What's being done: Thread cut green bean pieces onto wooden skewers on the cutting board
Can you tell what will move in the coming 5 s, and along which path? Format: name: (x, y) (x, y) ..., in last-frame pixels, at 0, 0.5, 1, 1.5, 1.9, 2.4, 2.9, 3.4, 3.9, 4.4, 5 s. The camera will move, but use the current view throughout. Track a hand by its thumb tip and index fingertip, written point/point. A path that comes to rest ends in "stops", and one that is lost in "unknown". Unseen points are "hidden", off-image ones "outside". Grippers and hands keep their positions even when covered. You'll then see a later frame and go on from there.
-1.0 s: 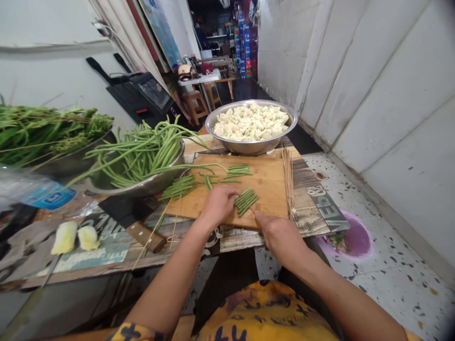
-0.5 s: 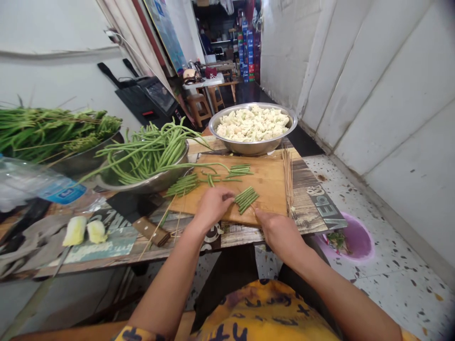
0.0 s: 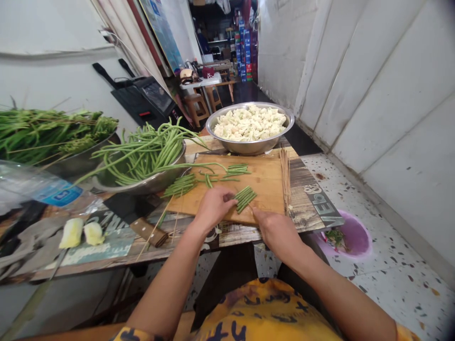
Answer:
wooden skewer with green bean pieces: (245, 198) (246, 199) (245, 199) (245, 202) (249, 205) (250, 206) (250, 206) (251, 207) (250, 207) (249, 206) (245, 198)
cut green bean piece: (230, 180) (230, 180) (230, 180) (233, 181) (239, 189) stops
left hand: (237, 201)/(237, 200) (239, 204)/(237, 201) (238, 204)/(237, 203) (228, 182)/(231, 181) (235, 190)/(236, 192) stops
right hand: (261, 220)/(254, 214) (260, 220)/(254, 214) (260, 220)/(255, 215) (263, 225)/(255, 214) (269, 232)/(260, 219) (270, 231)/(261, 220) (270, 231)/(260, 220) (270, 233)/(261, 219) (270, 233)/(260, 222) (270, 230)/(259, 221) (263, 218)/(256, 214)

